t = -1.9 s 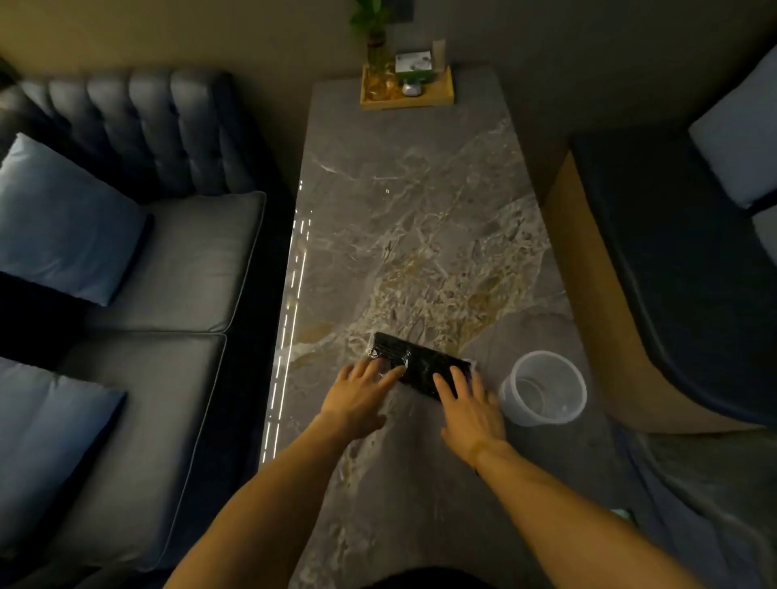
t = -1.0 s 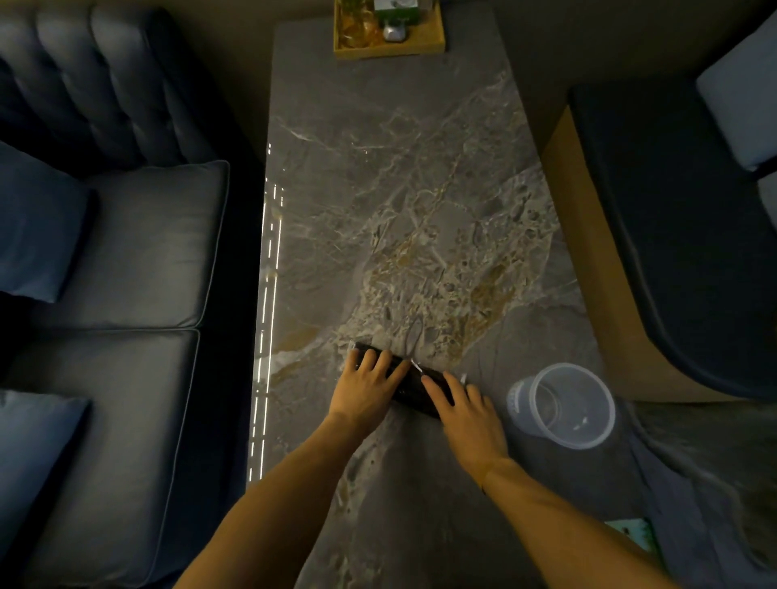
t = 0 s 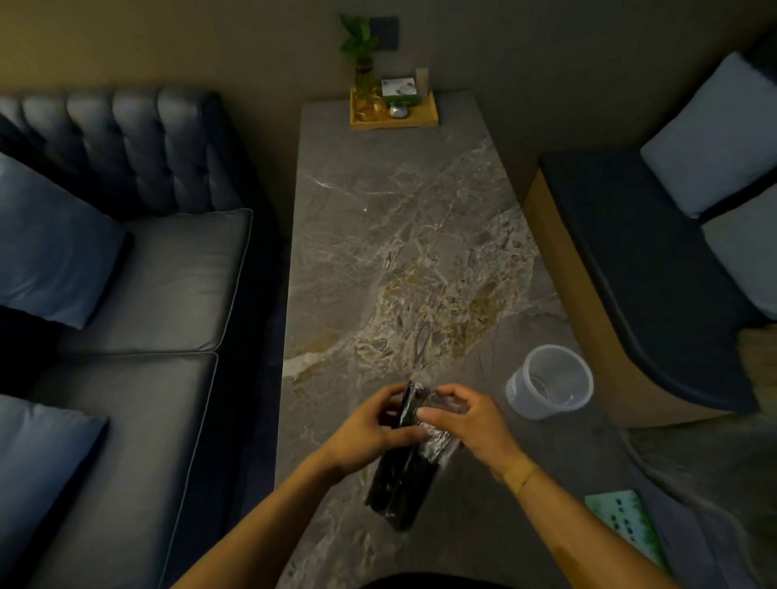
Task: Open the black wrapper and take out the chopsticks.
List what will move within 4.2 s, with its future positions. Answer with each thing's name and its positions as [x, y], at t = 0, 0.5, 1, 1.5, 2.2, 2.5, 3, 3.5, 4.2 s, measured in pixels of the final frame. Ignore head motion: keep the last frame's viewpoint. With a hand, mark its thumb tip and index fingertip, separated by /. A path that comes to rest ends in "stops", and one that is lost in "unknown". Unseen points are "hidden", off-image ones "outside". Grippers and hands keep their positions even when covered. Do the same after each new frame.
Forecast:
bunch of black chopsticks: [408, 464] [401, 507] [463, 528] [489, 512] [455, 524] [456, 528] [446, 508] [440, 486] [444, 475]
clear plastic wrapper: [414, 454] [406, 493] [467, 519] [495, 502] [460, 501] [465, 513] [459, 493] [450, 474] [454, 470]
left hand: [422, 432]/[417, 394] [406, 428]/[398, 400] [441, 465]/[449, 426] [436, 392]/[446, 395] [427, 431]/[432, 436] [429, 430]/[434, 432] [427, 420]/[429, 417] [442, 420]/[443, 417] [445, 422]/[443, 421]
right hand: [418, 416]/[425, 396] [407, 455]/[409, 422] [442, 484]/[437, 433] [472, 507]/[460, 434] [443, 521]/[437, 474] [436, 479]/[456, 409] [476, 421]/[464, 421] [475, 413]/[464, 386] [466, 416]/[470, 410]

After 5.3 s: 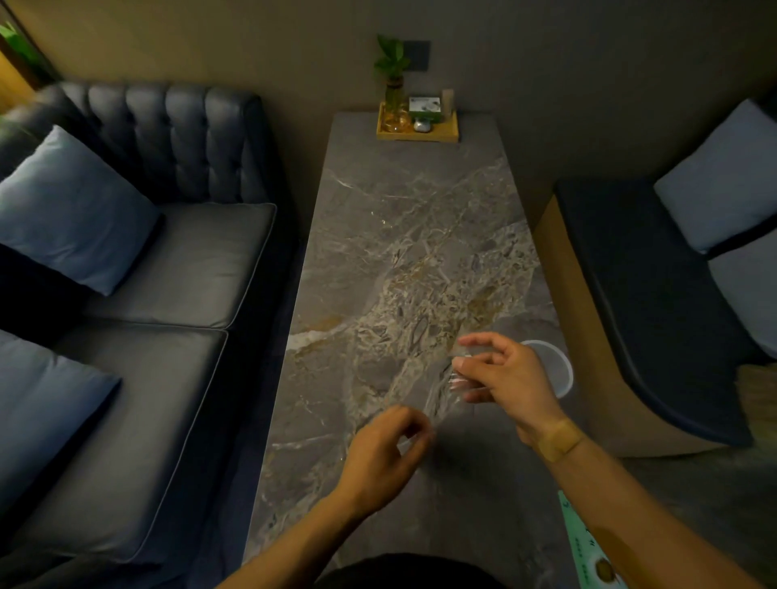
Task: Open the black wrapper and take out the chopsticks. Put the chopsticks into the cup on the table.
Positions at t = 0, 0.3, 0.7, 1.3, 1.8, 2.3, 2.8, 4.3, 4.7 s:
bunch of black chopsticks: hidden hidden hidden [440, 395] [436, 386] [431, 397] [428, 389] [438, 333] [457, 329]
clear plastic wrapper: [439, 407] [442, 408] [441, 423] [432, 410] [429, 416] [420, 402] [413, 387] [473, 331] [489, 320]
left hand: [433, 437]/[430, 432] [444, 410]/[438, 403] [460, 397]/[453, 376] [416, 366]/[421, 360] [422, 357]/[428, 352] [411, 358]/[417, 344] [363, 438]/[365, 434] [395, 284]/[394, 283] [431, 264]/[432, 264]
right hand: [456, 361]/[458, 342] [450, 367]/[467, 333] [442, 373]/[450, 362] [492, 363]/[500, 344] [431, 396]/[444, 365] [440, 368]/[451, 366] [450, 333]/[455, 335] [589, 337]/[582, 342] [593, 346]/[586, 351]

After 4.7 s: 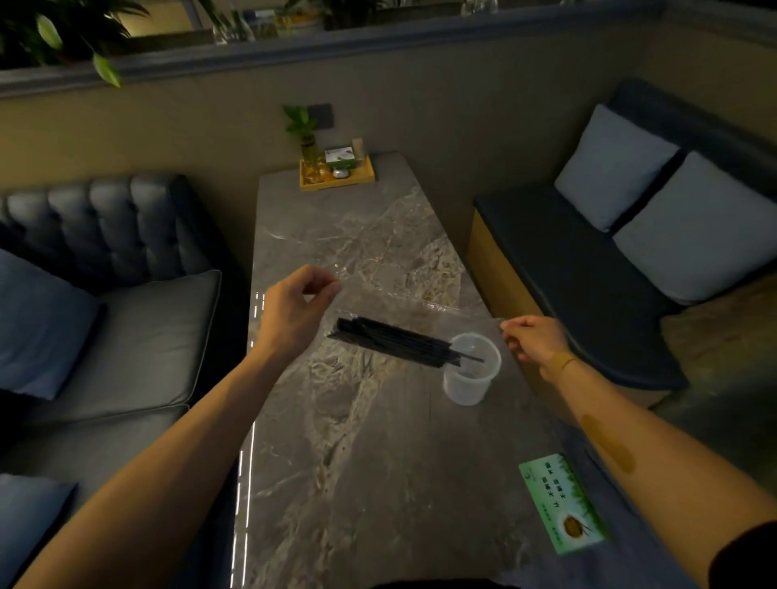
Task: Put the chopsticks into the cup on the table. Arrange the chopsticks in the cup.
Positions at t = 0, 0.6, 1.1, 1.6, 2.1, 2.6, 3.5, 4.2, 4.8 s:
bunch of black chopsticks: [396, 341] [412, 335] [458, 345] [466, 350] stops
clear plastic wrapper: [407, 322] [428, 305] [456, 295] [477, 282] [428, 249] [339, 315] [331, 509] [348, 503] [348, 503]
left hand: [339, 284]/[338, 284] [380, 248]/[380, 247] [435, 219]/[437, 217] [459, 195]/[463, 193] [373, 155]/[374, 151] [233, 280]/[234, 281] [249, 498]/[250, 496] [316, 454]/[316, 447] [425, 407]/[408, 392]
right hand: [504, 325]/[501, 331] [509, 332]/[505, 334] [518, 339]/[518, 342] [521, 342]/[519, 345] [503, 298]/[502, 302] [432, 294]/[433, 304] [406, 458]/[411, 447] [445, 449]/[451, 441] [545, 407]/[546, 386]

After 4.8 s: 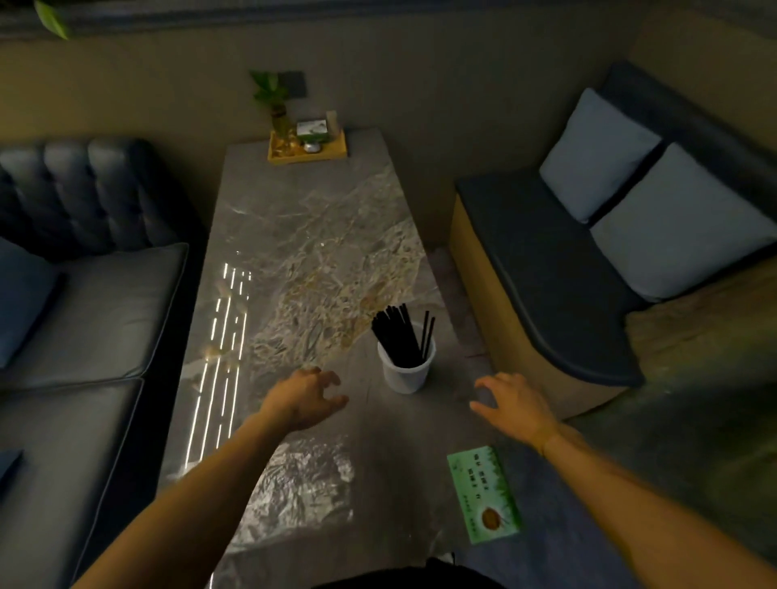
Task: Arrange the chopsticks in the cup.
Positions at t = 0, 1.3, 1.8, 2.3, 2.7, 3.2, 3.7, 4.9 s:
bunch of black chopsticks: [401, 338] [398, 334] [396, 335] [386, 347] [391, 347] stops
left hand: [349, 395]/[339, 379] [421, 331]/[389, 298] [408, 335]/[394, 307] [405, 343]/[386, 310] [405, 322]/[395, 300] [401, 325]/[393, 304] [368, 380]/[346, 352] [187, 538]/[192, 498]
right hand: [471, 400]/[477, 380] [395, 351]/[398, 316] [395, 340]/[399, 321] [387, 356]/[390, 334] [389, 353]/[391, 327] [382, 364]/[398, 322] [421, 373]/[440, 335] [337, 490]/[351, 449]

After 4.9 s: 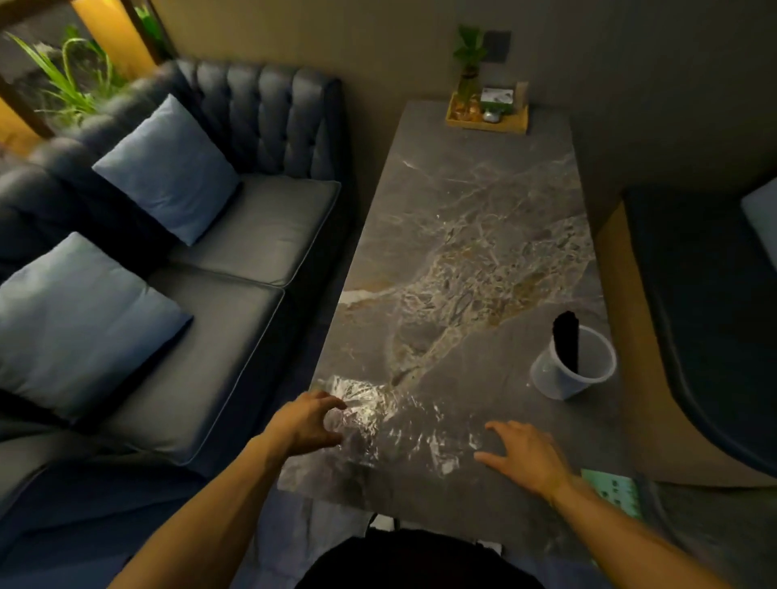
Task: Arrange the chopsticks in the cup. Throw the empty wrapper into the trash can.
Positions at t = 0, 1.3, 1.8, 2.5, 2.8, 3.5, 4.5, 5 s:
clear plastic wrapper: [403, 427] [417, 470] [544, 521] outside outside outside hidden hidden
left hand: [343, 437]/[346, 406] [364, 447]/[369, 414] [509, 492]/[511, 480] outside outside outside unknown
right hand: [477, 453]/[489, 421] [476, 493]/[480, 496] [613, 572]/[620, 571] outside outside unknown

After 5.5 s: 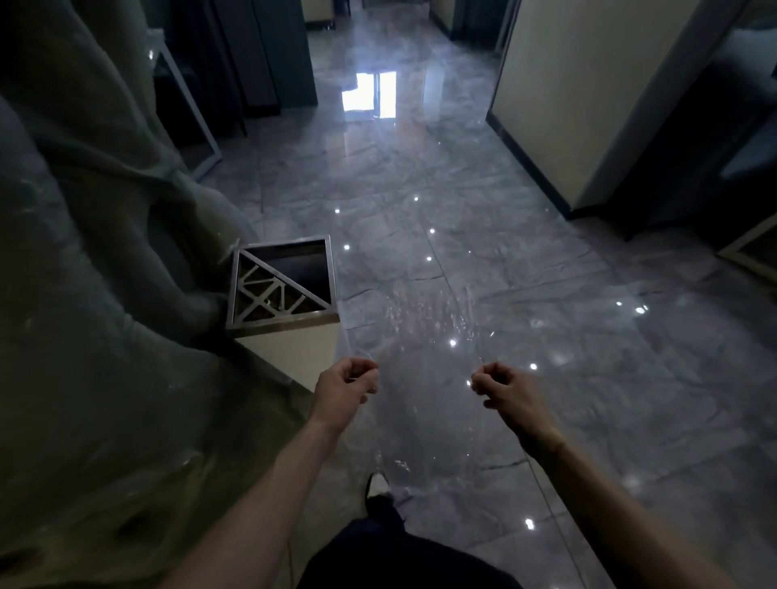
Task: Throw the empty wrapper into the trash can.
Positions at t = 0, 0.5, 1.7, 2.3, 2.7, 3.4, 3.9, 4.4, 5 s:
clear plastic wrapper: [422, 386] [416, 285] [374, 212] [335, 238] [323, 232] [312, 233] [320, 237] [328, 248] [325, 257]
left hand: [374, 365]/[375, 361] [376, 280]/[377, 276] [341, 232]/[336, 231] [327, 266]/[322, 266] [325, 265]/[322, 262] [329, 252]/[310, 257] [323, 247]/[320, 254] [333, 262]/[329, 269] [338, 272]/[325, 279]
right hand: [470, 369]/[467, 374] [455, 271]/[452, 275] [385, 181]/[378, 174] [327, 206]/[322, 209] [315, 196]/[301, 205] [303, 209]/[303, 215] [313, 221]/[307, 232] [323, 230]/[317, 244] [323, 236]/[311, 247]

